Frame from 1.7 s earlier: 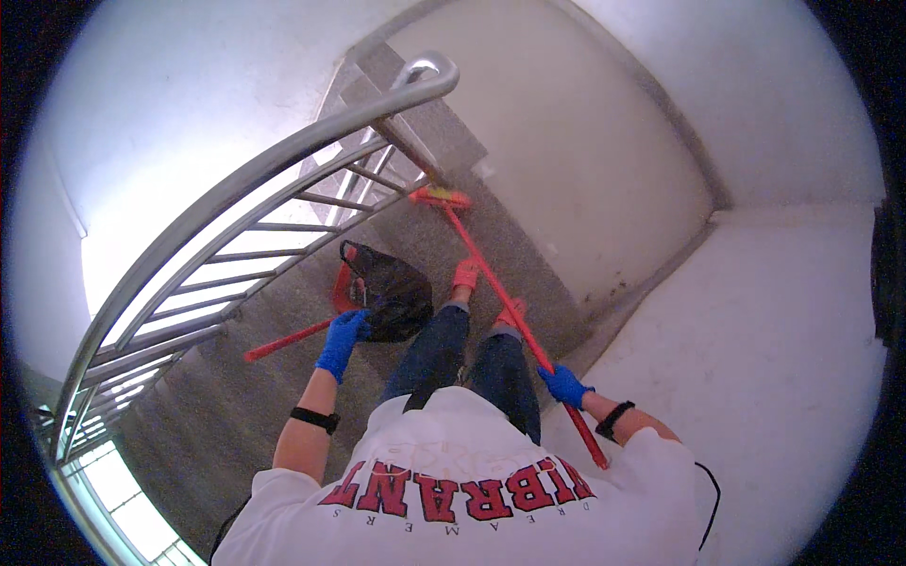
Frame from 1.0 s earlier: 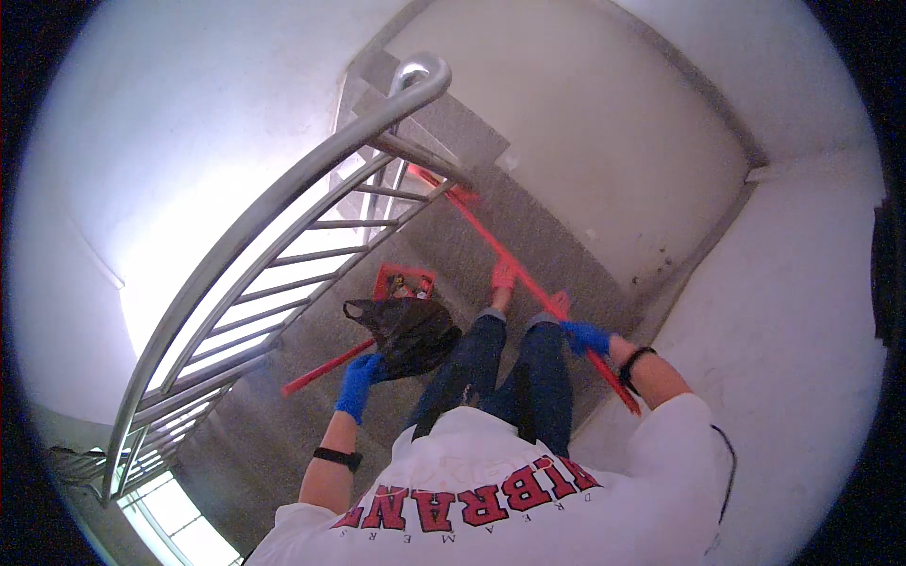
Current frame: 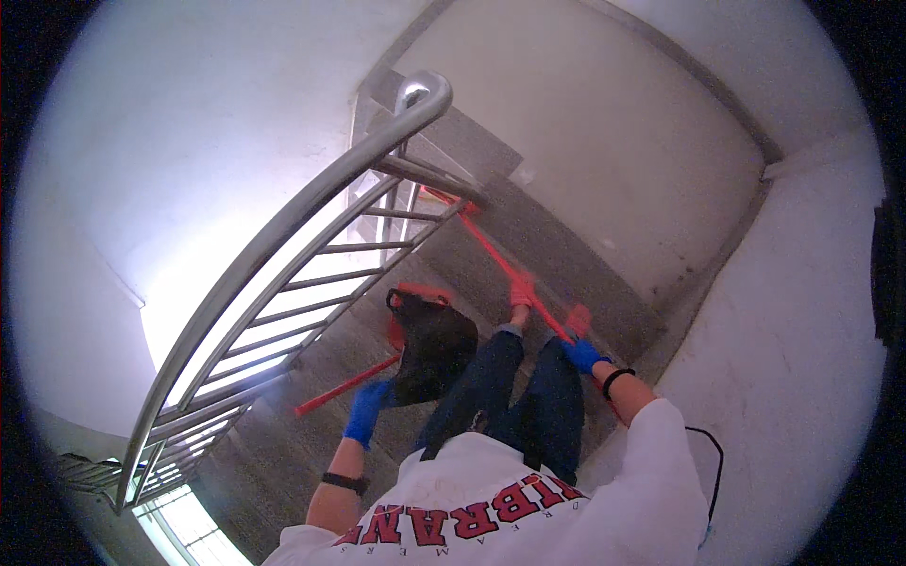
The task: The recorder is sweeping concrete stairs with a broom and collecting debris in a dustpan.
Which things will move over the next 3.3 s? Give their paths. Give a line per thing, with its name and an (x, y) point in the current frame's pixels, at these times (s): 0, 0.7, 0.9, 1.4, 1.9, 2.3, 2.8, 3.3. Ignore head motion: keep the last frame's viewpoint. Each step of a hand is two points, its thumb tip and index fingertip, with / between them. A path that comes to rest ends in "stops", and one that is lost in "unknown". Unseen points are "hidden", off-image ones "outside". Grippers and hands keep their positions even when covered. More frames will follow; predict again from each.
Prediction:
red broom: (521, 283) (519, 270) (520, 272) (513, 286) (505, 307) (534, 318) (550, 313) (548, 298)
black plastic trash bag: (432, 348) (423, 364) (422, 360) (415, 350) (399, 359) (405, 363) (421, 376) (421, 369)
left hand: (385, 386)/(391, 386) (396, 395)/(401, 395) (395, 389)/(402, 389) (381, 385)/(388, 384) (376, 386)/(383, 386) (382, 384)/(390, 383) (398, 399)/(406, 399) (407, 390)/(414, 389)
right hand: (563, 341)/(563, 338) (570, 329)/(576, 331) (571, 333)/(578, 335) (573, 363)/(580, 359) (543, 376)/(551, 387) (596, 394)/(600, 409) (603, 411)/(610, 418) (577, 309)/(571, 319)

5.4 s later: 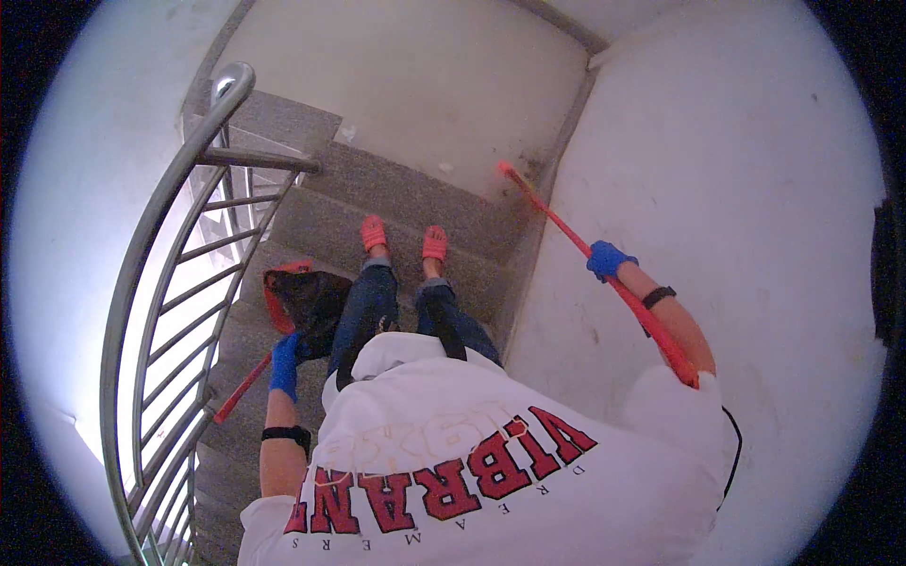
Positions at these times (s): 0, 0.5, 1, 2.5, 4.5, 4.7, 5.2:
red broom: hidden hidden (552, 199) (530, 130) (531, 151) (541, 152) (557, 161)
red long-handled dustpan: (280, 290) (280, 290) (280, 290) (324, 205) (360, 146) (358, 163) (358, 163)
black plastic trash bag: (313, 307) (326, 298) (314, 348) (326, 279) (352, 183) (355, 191) (344, 204)
left hand: (302, 336)/(303, 335) (302, 344)/(305, 340) (252, 374)/(259, 369) (247, 341)/(264, 341) (308, 181)/(318, 185) (318, 192)/(327, 196) (316, 226)/(315, 223)

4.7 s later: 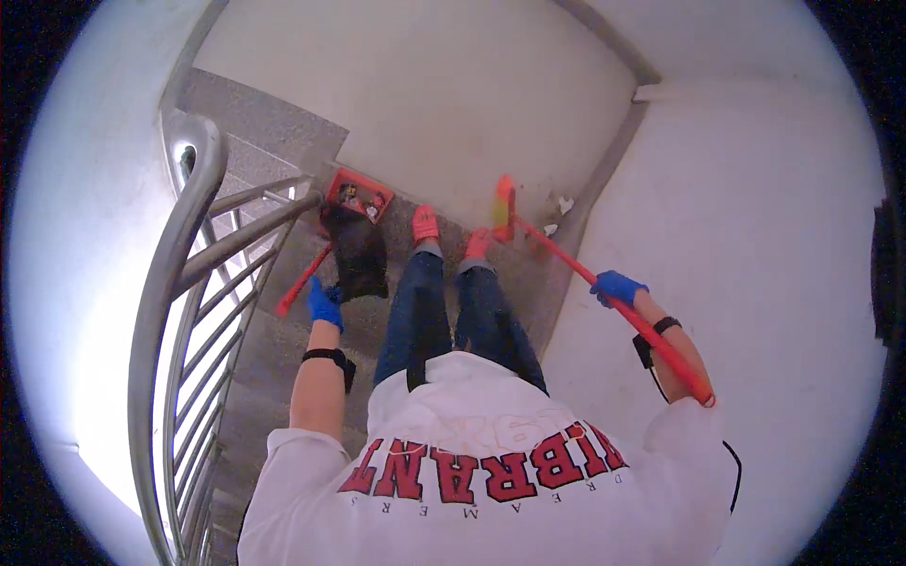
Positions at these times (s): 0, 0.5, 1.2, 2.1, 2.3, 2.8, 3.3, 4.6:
red broom: (578, 267) (593, 277) (592, 270) (697, 352) (665, 281) (647, 265) (663, 258) (663, 242)
black plastic trash bag: (358, 255) (348, 282) (317, 311) stops
left hand: (318, 276)/(328, 276) (320, 329)/(318, 323) (436, 307)/(427, 279) unknown
right hand: (594, 292)/(599, 294) (608, 297)/(614, 299) (591, 263)/(589, 272) (625, 288)/(623, 288) (626, 244)/(625, 244) (597, 226)/(594, 227) (589, 219)/(588, 222) (608, 205)/(605, 210)

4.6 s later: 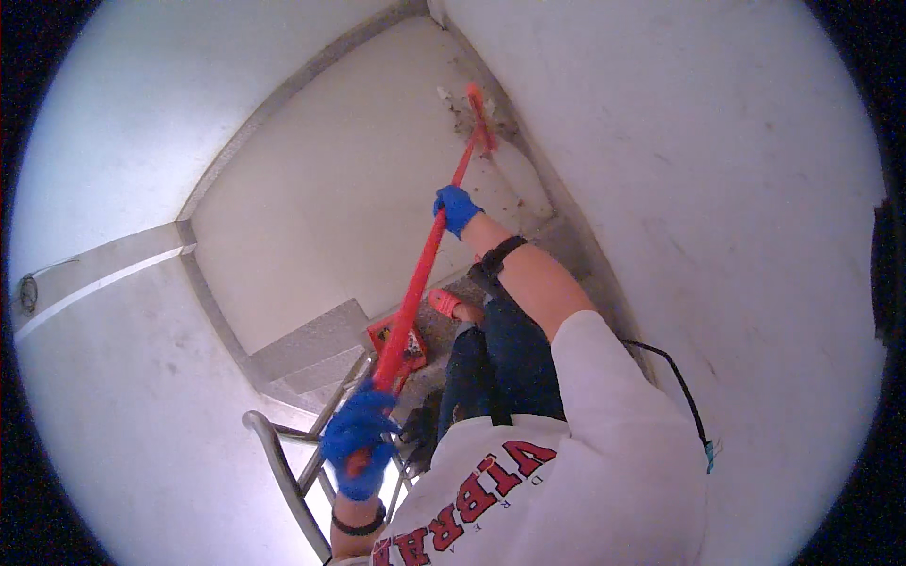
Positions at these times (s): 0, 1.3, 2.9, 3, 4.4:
red broom: (446, 205) (464, 258) (345, 209) (345, 192) (368, 114)
left hand: (386, 426)/(381, 429) (318, 374)/(317, 379) (316, 356)/(306, 354) (307, 351)/(297, 352) (231, 94)/(234, 93)
right hand: (441, 194)/(442, 201) (460, 233)/(461, 238) (369, 198)/(370, 205) (366, 187)/(368, 194) (401, 122)/(399, 127)

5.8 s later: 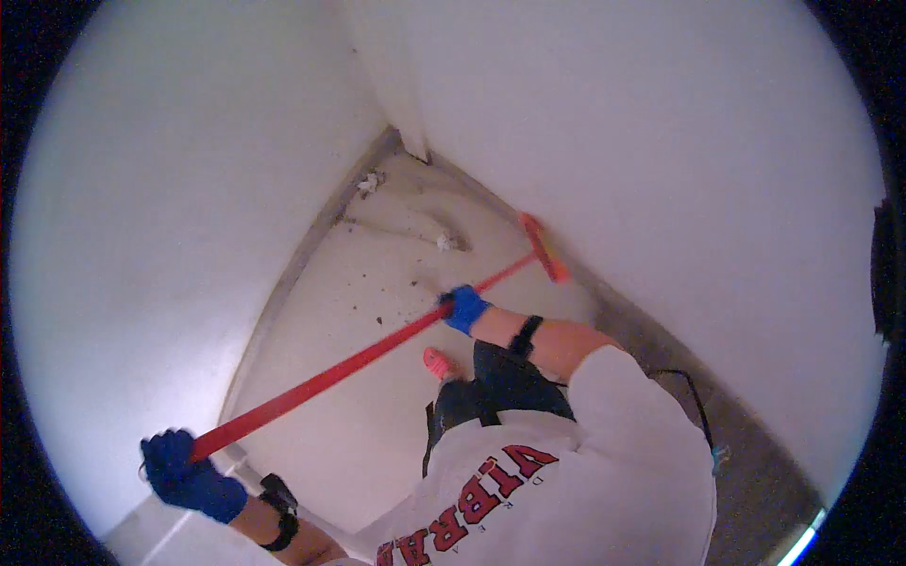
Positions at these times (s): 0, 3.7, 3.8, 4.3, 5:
red broom: (442, 311) hidden hidden hidden (44, 177)
right hand: (442, 311)/(444, 312) (59, 274)/(63, 277) (73, 300)/(78, 307) (81, 327)/(81, 329) (126, 194)/(133, 188)

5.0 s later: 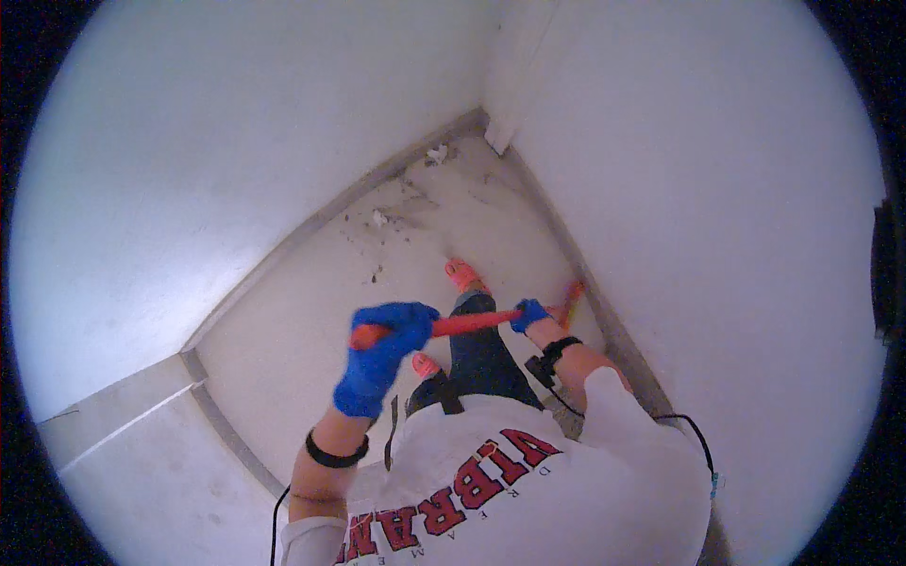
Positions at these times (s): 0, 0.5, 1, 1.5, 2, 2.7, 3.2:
red broom: (510, 316) (440, 168) (383, 103) (378, 111) (320, 237) (386, 248) (413, 274)
left hand: (409, 329)/(411, 326) (213, 229)/(218, 237) (206, 71)/(214, 64) (165, 99)/(174, 120) (186, 319)/(192, 336) (309, 329)/(314, 338) (329, 390)/(329, 380)
right hand: (502, 303)/(507, 299) (445, 198)/(444, 196) (407, 143)/(412, 142) (405, 155)/(409, 155) (326, 273)/(329, 276) (402, 271)/(405, 268) (441, 277)/(442, 275)

